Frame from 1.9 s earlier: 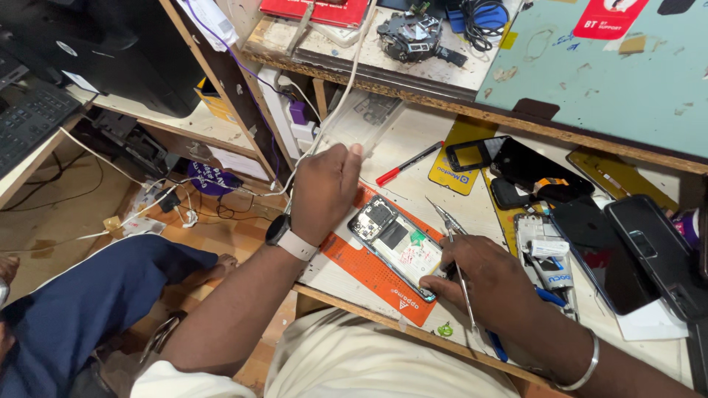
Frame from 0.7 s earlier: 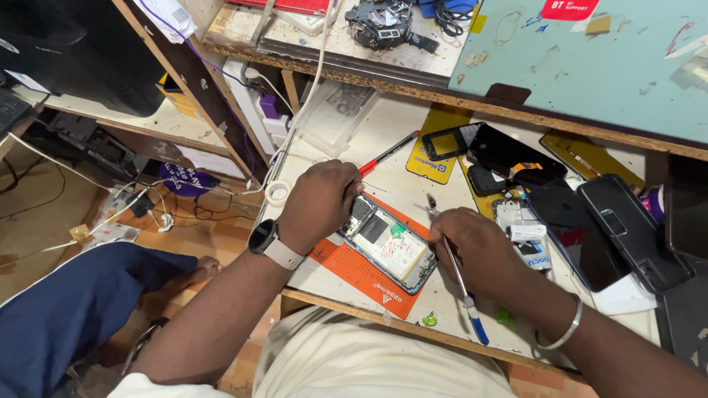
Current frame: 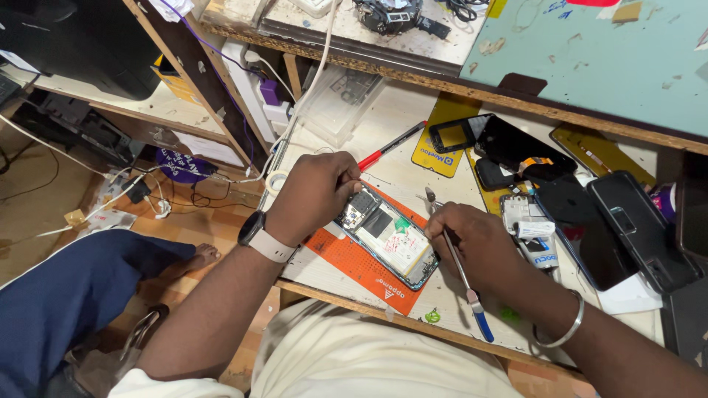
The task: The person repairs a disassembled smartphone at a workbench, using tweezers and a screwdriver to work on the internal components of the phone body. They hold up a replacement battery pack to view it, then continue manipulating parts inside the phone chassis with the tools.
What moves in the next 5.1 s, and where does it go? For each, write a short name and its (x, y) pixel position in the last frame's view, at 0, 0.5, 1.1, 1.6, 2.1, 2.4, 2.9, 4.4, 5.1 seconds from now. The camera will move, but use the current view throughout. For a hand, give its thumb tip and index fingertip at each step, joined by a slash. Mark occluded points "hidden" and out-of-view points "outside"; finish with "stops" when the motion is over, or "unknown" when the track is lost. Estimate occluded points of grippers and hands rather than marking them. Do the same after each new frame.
opened smartphone with light blue frame: (387, 234) (391, 239) (391, 238) (387, 235) (382, 246) (383, 232) (371, 221) (370, 244) (382, 242)
double-ended metal pry tool: (451, 248) (462, 250) (446, 253) (467, 264) (446, 286) (446, 263) (441, 261) (420, 304) (463, 250)
left hand: (361, 187)/(353, 179) (358, 181)/(355, 173) (359, 180)/(354, 167) (335, 161)/(329, 154) (398, 261)/(348, 196) (415, 272)/(361, 197) (368, 264)/(346, 184) (361, 253)/(398, 225) (381, 255)/(402, 239)
right hand: (434, 235)/(436, 231) (434, 240)/(446, 231) (437, 232)/(439, 223) (441, 268)/(448, 244) (422, 295)/(428, 273) (424, 272)/(439, 245) (420, 260)/(426, 244) (399, 358)/(393, 282) (420, 276)/(442, 231)

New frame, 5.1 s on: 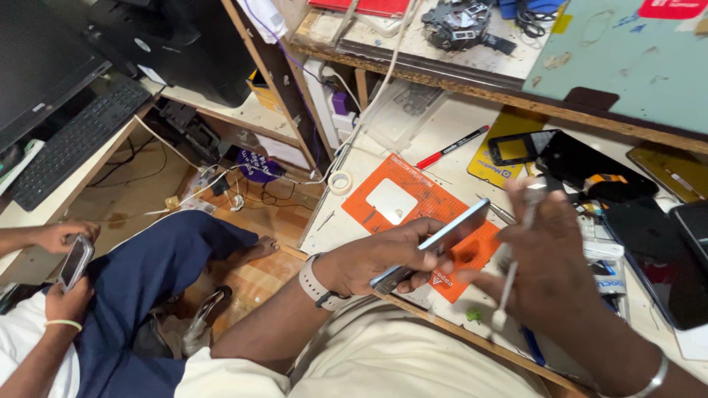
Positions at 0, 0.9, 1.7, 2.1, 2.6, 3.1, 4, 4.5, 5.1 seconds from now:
opened smartphone with light blue frame: (431, 245) (470, 266) (461, 261) (476, 267) (481, 270) (484, 259) (467, 237) (470, 217) (508, 226)
double-ended metal pry tool: (514, 263) (480, 303) (515, 284) (520, 288) (525, 298) (549, 285) (517, 322) (524, 271) (589, 278)
left hand: (429, 256)/(452, 246) (469, 285)/(485, 249) (469, 293)/(470, 239) (460, 273)/(467, 255) (468, 283)/(474, 257) (454, 271)/(460, 254) (439, 239)/(453, 238) (460, 247)/(446, 246) (526, 289)/(520, 265)
right hand: (467, 284)/(494, 242) (440, 305)/(452, 279) (467, 287)/(491, 266) (473, 281)/(501, 264) (487, 289)/(503, 268) (512, 271)/(518, 252) (486, 313)/(479, 295) (485, 247)/(476, 213) (540, 225)/(487, 224)

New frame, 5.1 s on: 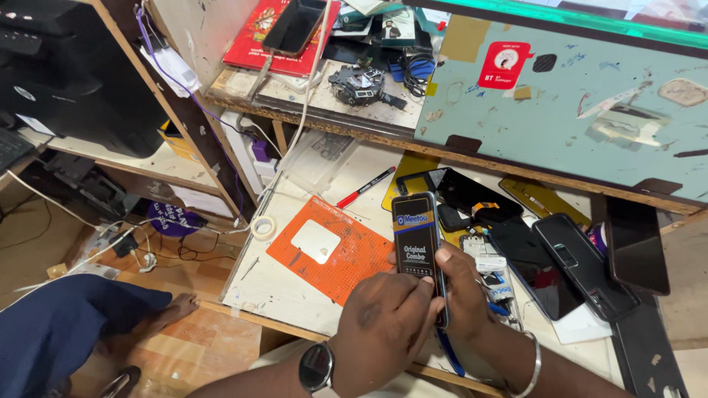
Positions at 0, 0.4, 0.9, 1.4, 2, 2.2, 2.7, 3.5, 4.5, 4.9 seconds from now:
opened smartphone with light blue frame: (418, 254) (420, 270) (420, 294) (422, 305) (416, 271) (416, 269) (416, 273) (423, 269) (417, 276) (387, 250)
double-ended metal pry tool: (487, 291) hidden hidden hidden hidden hidden (485, 301) (501, 293) (497, 291) (463, 292)
left hand: (439, 309)/(431, 288) (396, 257)/(365, 213) (391, 274)/(376, 250) (393, 290)/(377, 261) (431, 330)/(356, 213) (431, 325)/(365, 216) (432, 327)/(386, 238) (441, 329)/(412, 249) (400, 276)/(357, 211) (367, 243)/(346, 204)
right hand: (444, 250)/(403, 254) (449, 256)/(399, 270) (456, 279)/(397, 280) (462, 290)/(397, 288) (443, 261)/(397, 270) (438, 259)/(395, 262) (435, 272)/(393, 268) (451, 262)/(405, 262) (453, 276)/(396, 273) (413, 281)/(399, 266)

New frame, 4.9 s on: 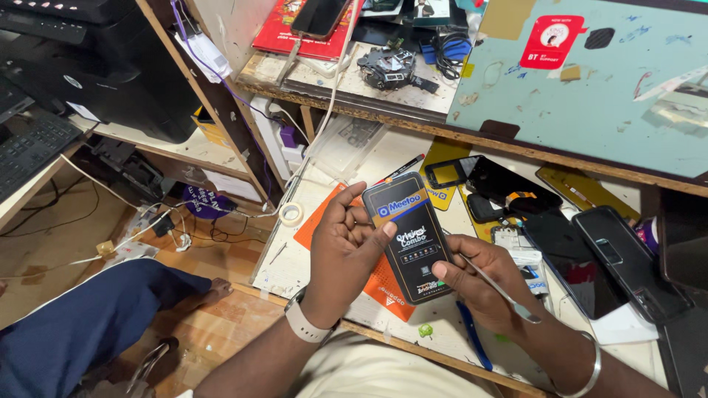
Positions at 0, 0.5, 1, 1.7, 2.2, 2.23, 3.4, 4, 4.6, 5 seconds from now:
opened smartphone with light blue frame: (413, 238) (407, 230) (410, 223) (391, 245) (386, 256) (386, 257) (383, 270) (378, 258) (387, 259) (388, 258)
double-ended metal pry tool: (492, 284) (491, 273) (482, 286) (473, 284) (465, 283) (465, 284) (465, 294) (445, 301) (478, 302) (475, 308)
left hand: (392, 230)/(372, 189) (397, 240)/(394, 236) (409, 264)/(412, 240) (390, 255)/(387, 226) (375, 272)/(341, 213) (375, 269)/(346, 211) (404, 249)/(369, 203) (366, 287)/(378, 216) (389, 293)/(371, 234) (385, 282)/(369, 231)
right hand: (439, 269)/(425, 254) (439, 258)/(425, 250) (435, 268)/(432, 247) (442, 264)/(443, 235) (438, 262)/(442, 248) (439, 262)/(441, 248) (436, 271)/(430, 264) (420, 291)/(429, 255) (446, 273)/(449, 255) (444, 289)/(446, 277)

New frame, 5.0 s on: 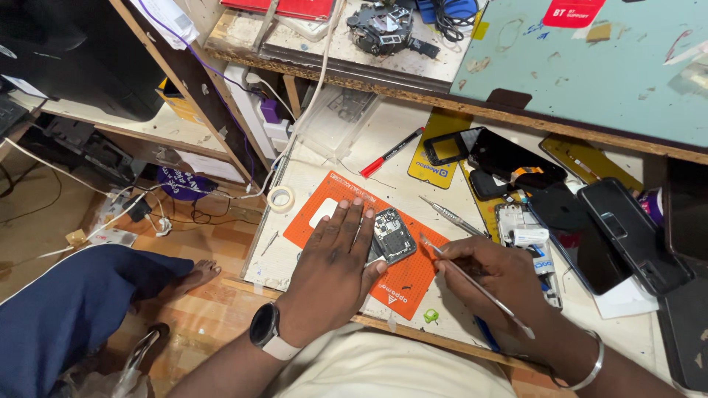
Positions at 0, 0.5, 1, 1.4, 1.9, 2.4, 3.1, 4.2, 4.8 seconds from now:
double-ended metal pry tool: (479, 287) (470, 304) (448, 304) (449, 309) (440, 301) (440, 299) (434, 291) (430, 278) (446, 292)
right hand: (447, 269)/(447, 256) (436, 279)/(439, 266) (423, 281)/(429, 280) (421, 285)/(433, 284) (421, 293)/(429, 285) (420, 290)/(426, 281) (415, 285)/(421, 278) (410, 269)/(429, 279) (421, 269)/(432, 277)

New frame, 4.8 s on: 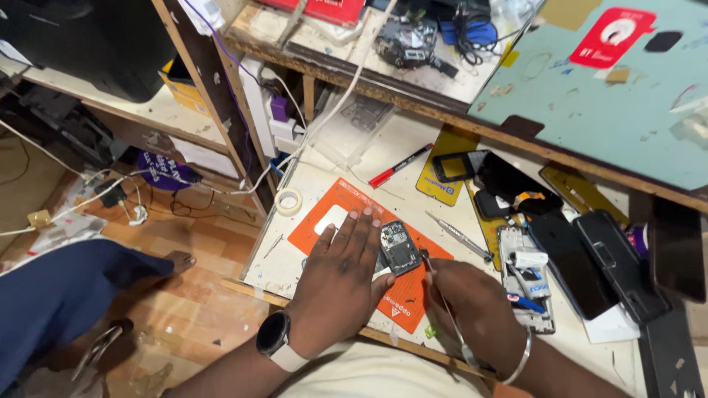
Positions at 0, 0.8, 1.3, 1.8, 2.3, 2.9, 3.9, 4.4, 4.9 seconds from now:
double-ended metal pry tool: (448, 310) (436, 301) (439, 308) (430, 291) (432, 287) (453, 311) (511, 260) (440, 252) (494, 222)
right hand: (425, 284)/(435, 293) (418, 291)/(433, 300) (415, 285)/(429, 294) (411, 276)/(428, 289) (409, 270)/(427, 276) (428, 282)/(432, 277) (464, 252)/(468, 250) (463, 246)/(457, 240) (476, 247)/(467, 241)

